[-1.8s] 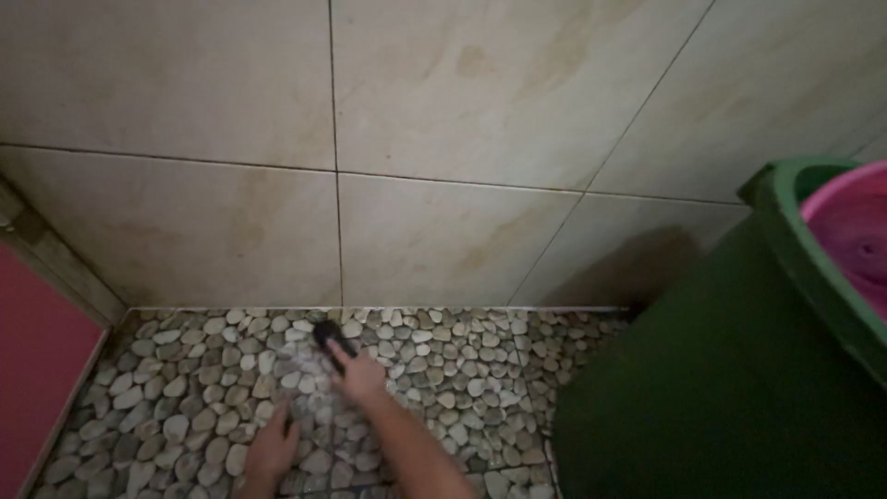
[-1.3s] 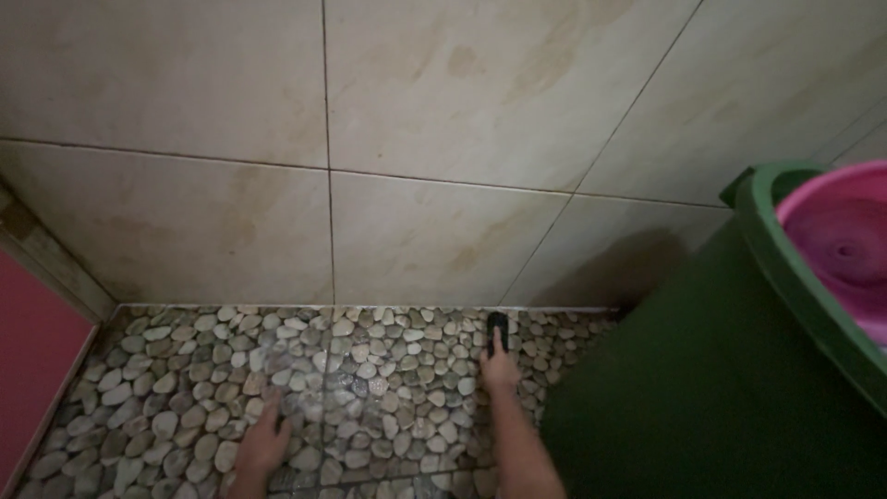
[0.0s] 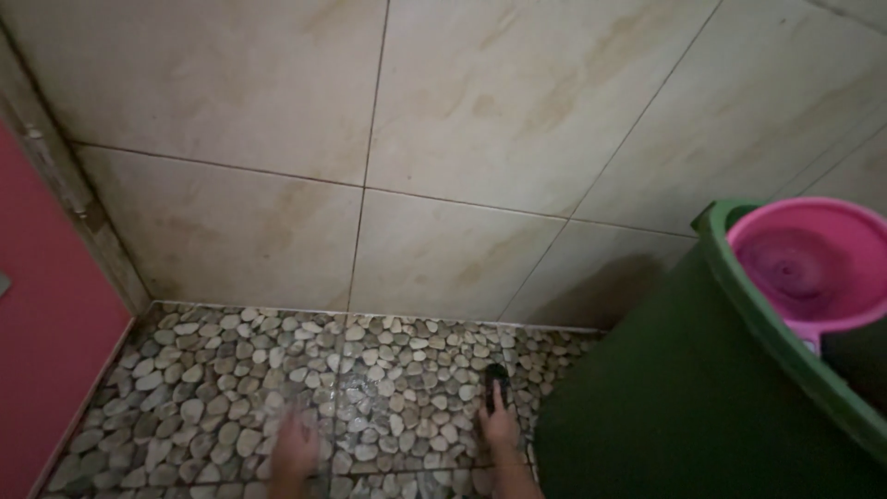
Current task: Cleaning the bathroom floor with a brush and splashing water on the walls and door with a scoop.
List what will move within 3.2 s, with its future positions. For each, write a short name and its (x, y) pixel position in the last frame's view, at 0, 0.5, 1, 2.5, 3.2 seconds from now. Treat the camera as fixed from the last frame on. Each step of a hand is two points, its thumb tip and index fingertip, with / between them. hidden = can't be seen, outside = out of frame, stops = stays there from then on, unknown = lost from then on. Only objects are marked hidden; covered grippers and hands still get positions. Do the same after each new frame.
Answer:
black scrub brush: (496, 387) (483, 374) (428, 378) (335, 427) outside
left hand: (317, 421)/(296, 391) (350, 391)/(331, 365) (361, 384)/(342, 364) (255, 475)/(229, 452) outside
right hand: (479, 404)/(496, 377) (469, 398)/(484, 365) (419, 397)/(426, 369) (324, 445)/(345, 405) outside

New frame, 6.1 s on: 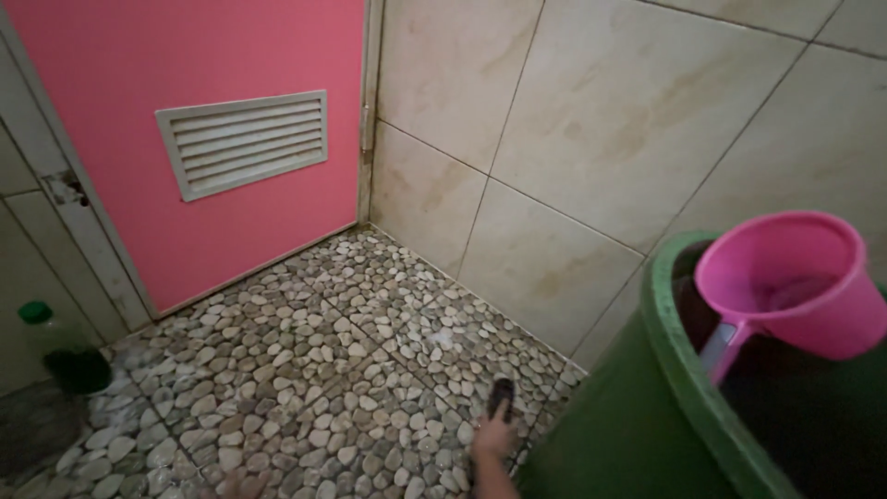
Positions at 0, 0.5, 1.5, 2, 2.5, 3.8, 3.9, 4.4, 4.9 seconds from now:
black scrub brush: (500, 401) (452, 375) (439, 354) (284, 417) (469, 369) (383, 432) (379, 435) (376, 423) (333, 455)
right hand: (478, 411)/(506, 394) (437, 399)/(455, 372) (428, 379)/(444, 353) (292, 446)/(286, 409) (462, 392)/(479, 364) (386, 470)/(390, 425) (386, 469)/(387, 429) (374, 450)/(375, 415) (324, 479)/(317, 448)

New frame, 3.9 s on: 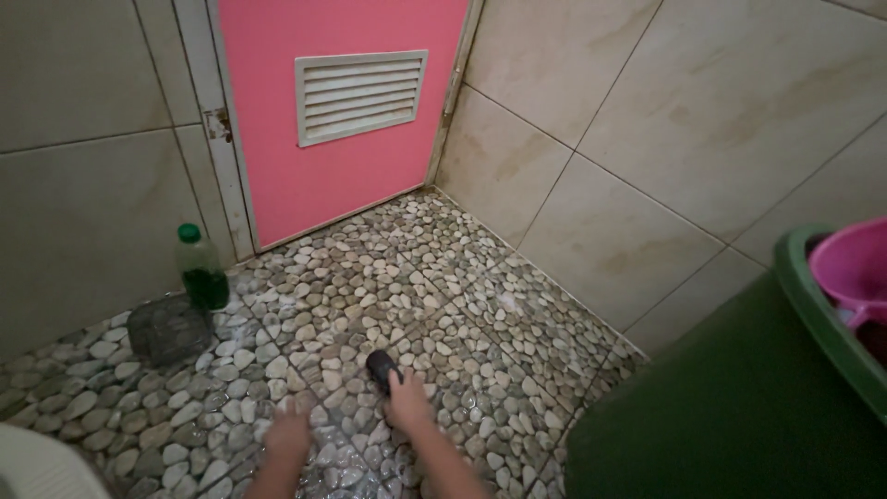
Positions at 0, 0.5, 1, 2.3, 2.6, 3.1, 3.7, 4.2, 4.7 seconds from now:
black scrub brush: (384, 373) (382, 362) (342, 386) (346, 411) (335, 380) (362, 423) (449, 371) (369, 382) (476, 373)
left hand: (308, 427)/(309, 399) (311, 433)/(313, 396) (315, 433)/(314, 396) (320, 436)/(322, 396) (316, 437)/(316, 398) (303, 448)/(305, 396) (338, 459)/(339, 397) (335, 454)/(330, 398) (336, 456)/(327, 395)
right hand: (389, 404)/(392, 368) (379, 385)/(382, 354) (333, 407)/(327, 379) (345, 437)/(326, 413) (334, 399)/(320, 376) (362, 448)/(343, 428) (444, 395)/(438, 359) (363, 405)/(355, 375) (462, 383)/(469, 357)

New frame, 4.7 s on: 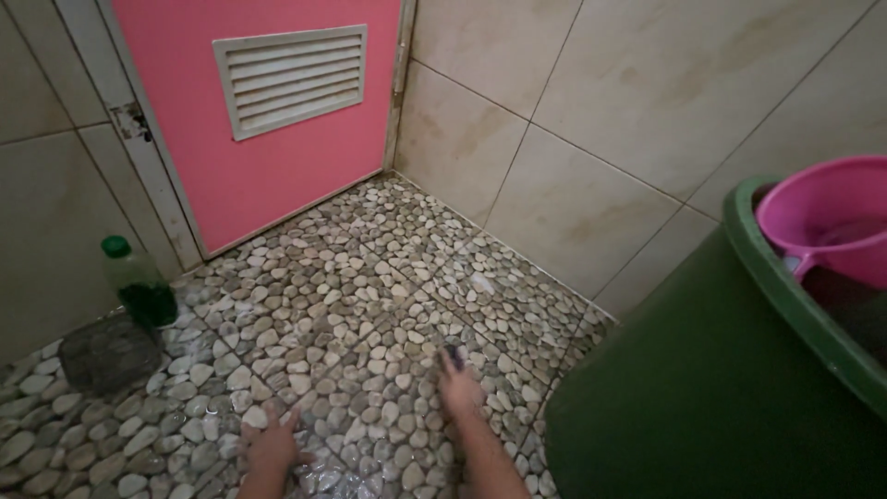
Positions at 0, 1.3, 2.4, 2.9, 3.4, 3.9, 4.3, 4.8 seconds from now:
black scrub brush: (452, 362) (385, 361) (368, 335) (415, 319) (445, 336) (418, 349) (456, 351) (411, 361)
left hand: (314, 462)/(299, 401) (356, 439)/(334, 384) (343, 431)/(329, 375) (346, 429)/(327, 373) (345, 419)/(328, 368) (359, 415)/(352, 372) (370, 437)/(360, 381) (372, 443)/(356, 384)
right hand: (438, 373)/(443, 346) (380, 381)/(388, 352) (363, 353)/(368, 326) (407, 335)/(416, 309) (437, 348)/(451, 325) (411, 367)/(419, 340) (445, 365)/(460, 341) (405, 380)/(412, 353)

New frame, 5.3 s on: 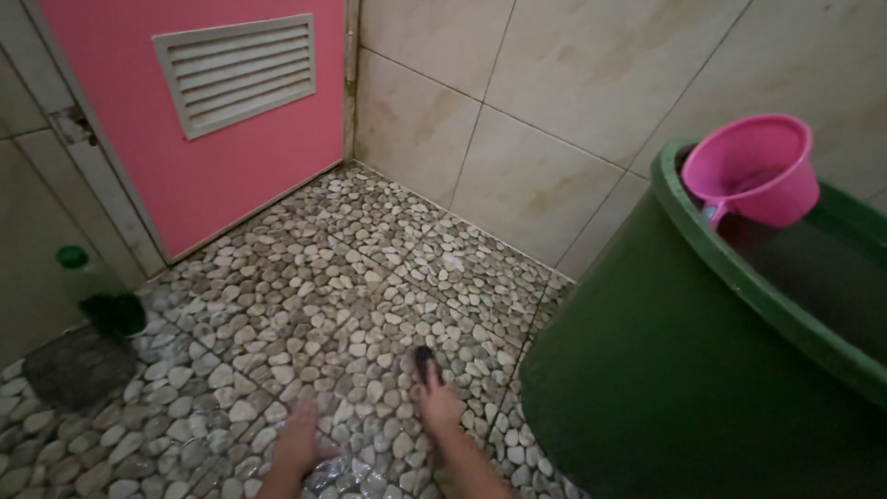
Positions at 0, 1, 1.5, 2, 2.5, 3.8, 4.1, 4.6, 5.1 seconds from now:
black scrub brush: (427, 369) (373, 369) (331, 393) (373, 389) (378, 382) (420, 379) (359, 410) (455, 390) (457, 414)
left hand: (341, 454)/(312, 397) (303, 465)/(278, 409) (291, 465)/(266, 413) (335, 459)/(307, 394) (316, 467)/(288, 399) (290, 433)/(288, 407) (339, 416)/(336, 388) (352, 410)/(357, 384) (369, 400)/(373, 380)
right hand: (418, 385)/(432, 358) (365, 390)/(375, 358) (326, 418)/(333, 380) (364, 414)/(377, 381) (372, 403)/(382, 370) (407, 396)/(422, 367) (360, 435)/(365, 396) (445, 411)/(462, 380) (446, 433)/(460, 403)

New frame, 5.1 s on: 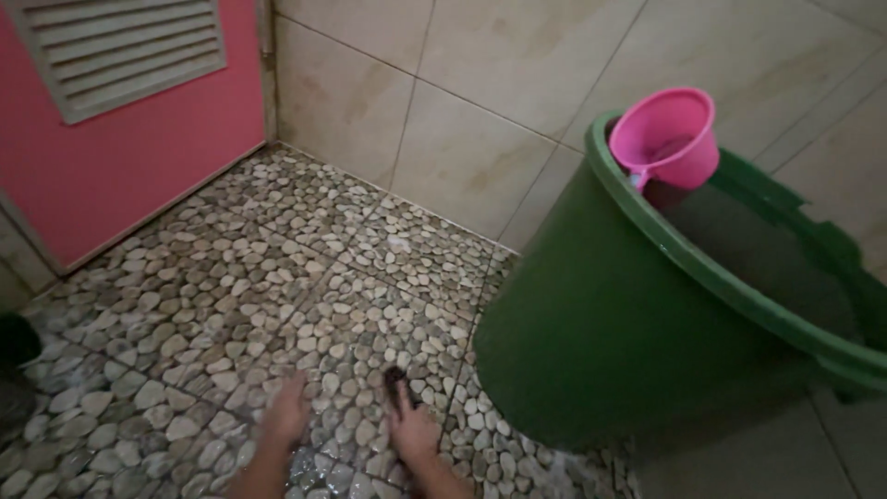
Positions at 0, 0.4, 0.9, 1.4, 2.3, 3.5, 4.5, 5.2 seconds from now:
black scrub brush: (398, 391) (385, 388) (464, 396) (411, 393) (438, 365) (380, 340) (340, 345) (404, 344)
left hand: (305, 386)/(309, 365) (353, 373)/(350, 359) (385, 376)/(382, 364) (384, 390)/(383, 362) (371, 386)/(368, 358) (312, 397)/(303, 362) (265, 392)/(255, 363) (275, 390)/(263, 358)
right hand: (388, 410)/(401, 380) (381, 414)/(390, 379) (452, 415)/(468, 387) (404, 418)/(414, 383) (430, 382)/(439, 355) (381, 361)/(380, 331) (333, 370)/(338, 337) (390, 360)/(404, 332)

